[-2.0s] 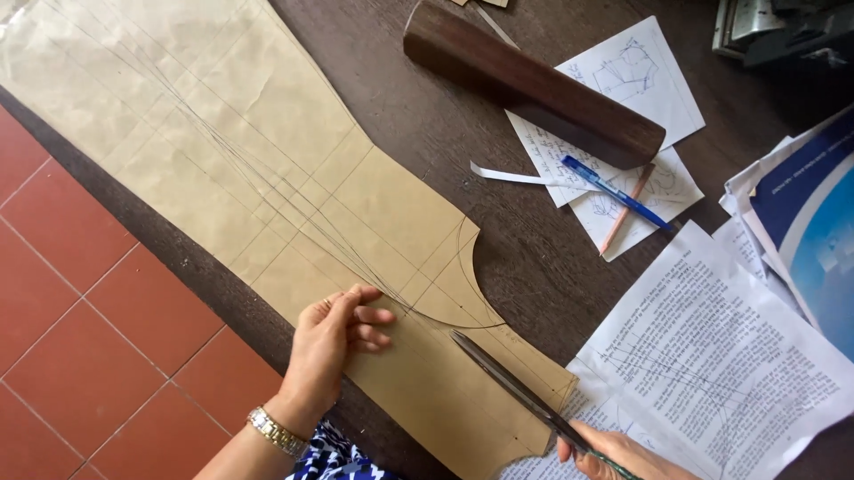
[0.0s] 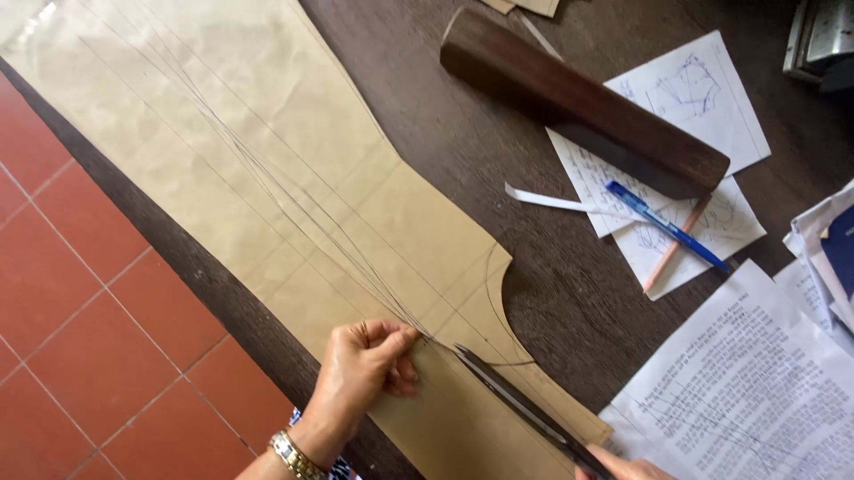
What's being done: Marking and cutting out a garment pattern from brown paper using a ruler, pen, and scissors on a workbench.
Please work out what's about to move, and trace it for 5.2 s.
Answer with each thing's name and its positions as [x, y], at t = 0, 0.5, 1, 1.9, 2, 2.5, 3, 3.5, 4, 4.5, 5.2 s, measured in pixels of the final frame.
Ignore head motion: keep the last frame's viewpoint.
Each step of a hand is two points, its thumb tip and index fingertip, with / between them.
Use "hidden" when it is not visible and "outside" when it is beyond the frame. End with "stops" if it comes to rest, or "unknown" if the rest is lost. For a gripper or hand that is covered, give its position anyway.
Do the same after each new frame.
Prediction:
large scissors with green handles: hidden hidden [535, 419] [548, 425] [548, 427] [553, 428] [553, 425] [548, 420] stops
large brown paper garment pattern: [294, 207] [281, 192] [286, 190] [292, 196] [294, 199] [301, 209] [310, 220] [313, 225] stops

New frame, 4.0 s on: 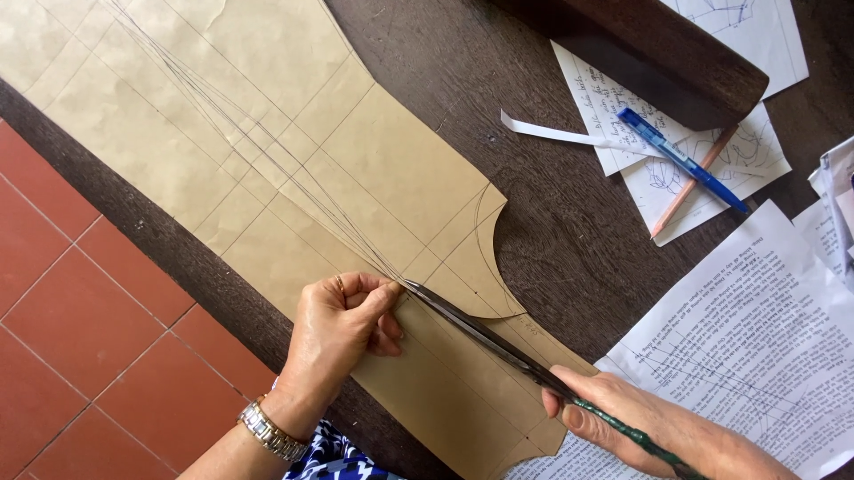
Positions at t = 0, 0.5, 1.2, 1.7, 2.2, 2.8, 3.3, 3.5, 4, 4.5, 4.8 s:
right hand: [561, 413]/[559, 423] [559, 412]/[556, 422] [568, 410]/[555, 420] [567, 409]/[556, 424] [558, 408]/[562, 424] [551, 408]/[580, 424] [555, 413]/[568, 423] [555, 413]/[571, 425] [555, 413]/[574, 422] [552, 409]/[580, 420] [550, 405]/[575, 426]

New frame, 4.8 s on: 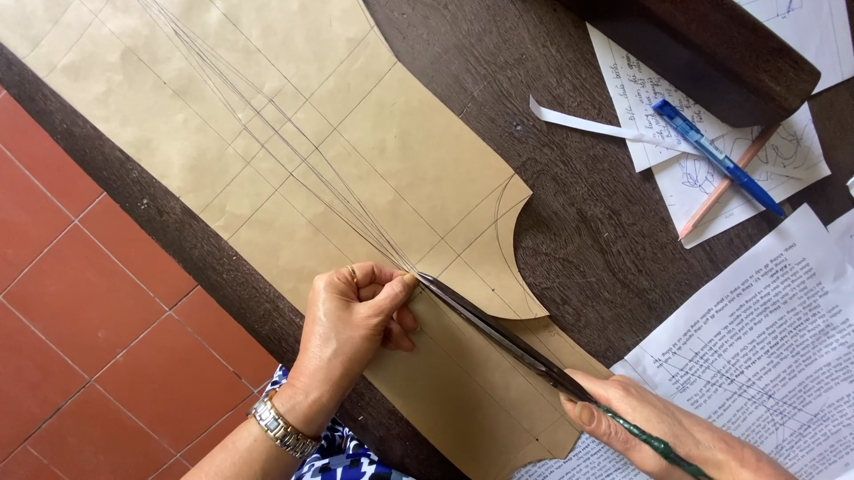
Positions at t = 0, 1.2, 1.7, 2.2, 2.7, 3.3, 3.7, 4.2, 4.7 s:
large scissors with green handles: [558, 377] [544, 372] [544, 372] [546, 373] [546, 372] [541, 373] [538, 371] [531, 370] [519, 367]
left hand: [416, 273]/[414, 297] [347, 269]/[371, 236] [347, 273]/[372, 237] stops
right hand: [566, 406]/[589, 428] [563, 400]/[587, 421] [558, 413]/[589, 427] [560, 419]/[579, 429] [576, 429]/[579, 422] [567, 445]/[564, 420] [569, 433]/[561, 420] [553, 451]/[541, 409] [534, 408]/[521, 411]

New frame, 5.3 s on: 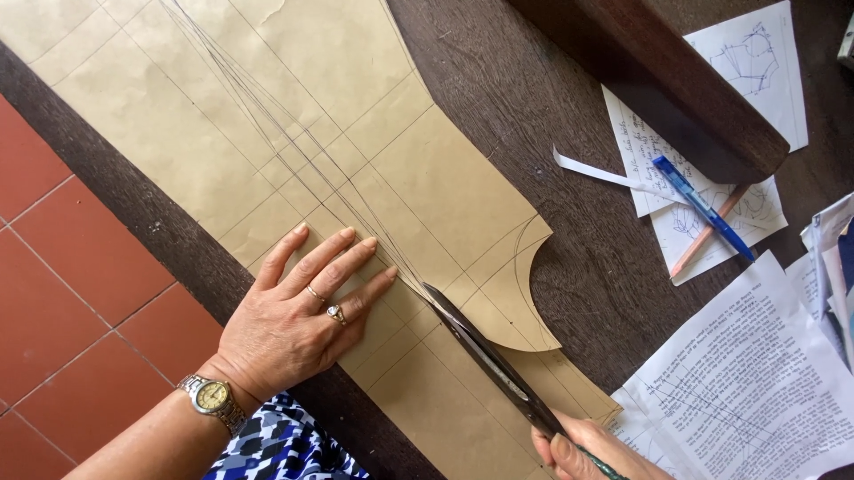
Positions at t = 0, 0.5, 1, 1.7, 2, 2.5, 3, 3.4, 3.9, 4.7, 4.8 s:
large scissors with green handles: [520, 393] [521, 396] [519, 396] [515, 398] [507, 386] [502, 378] [504, 380] [501, 381] [495, 376] [486, 369] [484, 368]
left hand: [366, 307]/[396, 271] [368, 308]/[402, 282] [372, 309]/[402, 281] [368, 311]/[401, 280] [366, 309]/[397, 279] [343, 278]/[376, 242] [334, 272]/[367, 239] [332, 269]/[366, 238] [332, 269]/[366, 238] [332, 262]/[362, 221] [328, 265]/[359, 219]
right hand: [553, 441]/[541, 456] [546, 437]/[542, 456] [542, 437]/[540, 454] [537, 438]/[540, 457] [530, 425]/[513, 437] [533, 429]/[512, 424] [519, 426]/[514, 434] [519, 429]/[517, 441] [507, 429]/[505, 430] stops

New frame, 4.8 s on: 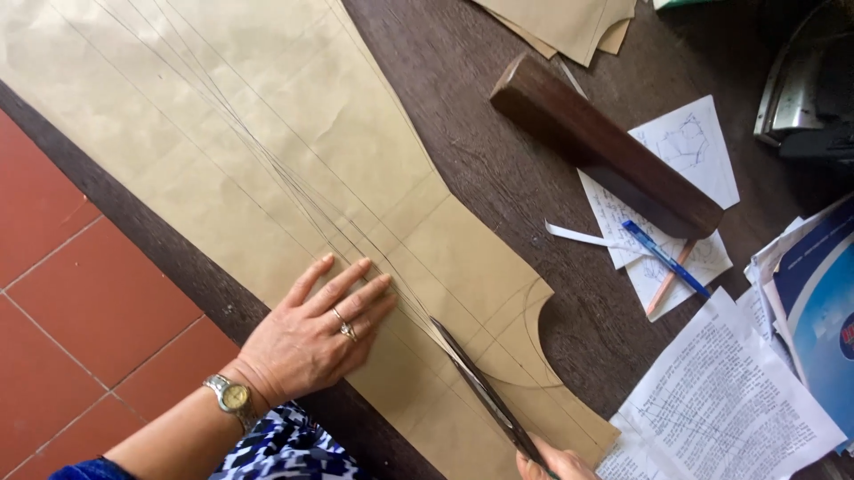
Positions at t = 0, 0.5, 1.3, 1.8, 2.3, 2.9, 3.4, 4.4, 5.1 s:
large scissors with green handles: [496, 407] [493, 404] [499, 412] [498, 409] [493, 401] [487, 394] [486, 390] [479, 376] [477, 371]
left hand: [374, 335]/[401, 297] [351, 333]/[382, 299] [353, 331]/[381, 301] [352, 331]/[380, 301] [352, 330]/[380, 301] [351, 332]/[379, 300] [350, 330]/[378, 300] [348, 326]/[364, 294] [347, 324]/[363, 288]
right hand: [526, 462]/[516, 461] [517, 455]/[510, 466] [508, 452]/[494, 443] [509, 449]/[500, 440] [502, 438]/[491, 428] [493, 426]/[475, 417] [495, 429]/[479, 424] [488, 414]/[482, 418] [487, 408]/[484, 421]

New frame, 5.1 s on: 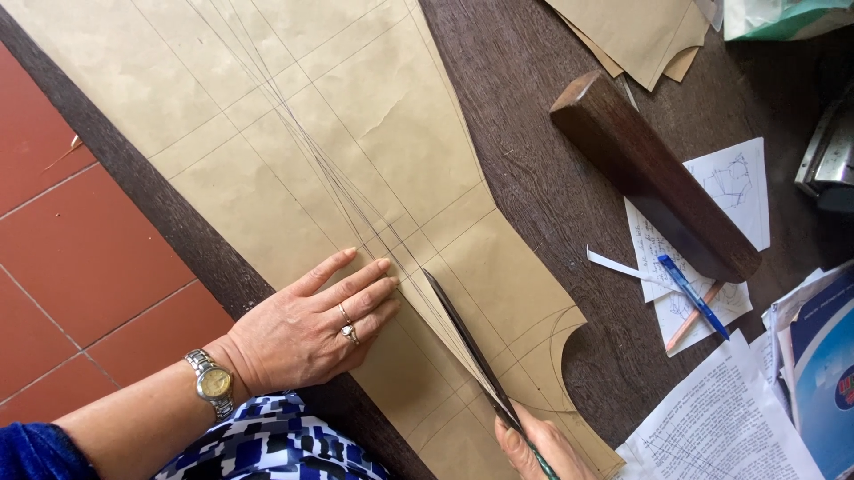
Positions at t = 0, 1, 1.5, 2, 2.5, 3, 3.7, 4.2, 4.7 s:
large scissors with green handles: [494, 388] [493, 372] [493, 369] [494, 366] [495, 369] [494, 367] [490, 360] [483, 349] [480, 343]
left hand: [377, 333]/[400, 298] [376, 315]/[390, 278] [369, 308]/[377, 281] [351, 290]/[385, 255] [352, 290]/[384, 256] [355, 292]/[383, 257] [354, 290]/[381, 256] [352, 286]/[377, 251] [350, 286]/[376, 250]
right hand: [505, 430]/[494, 438] [520, 411]/[504, 430] unknown

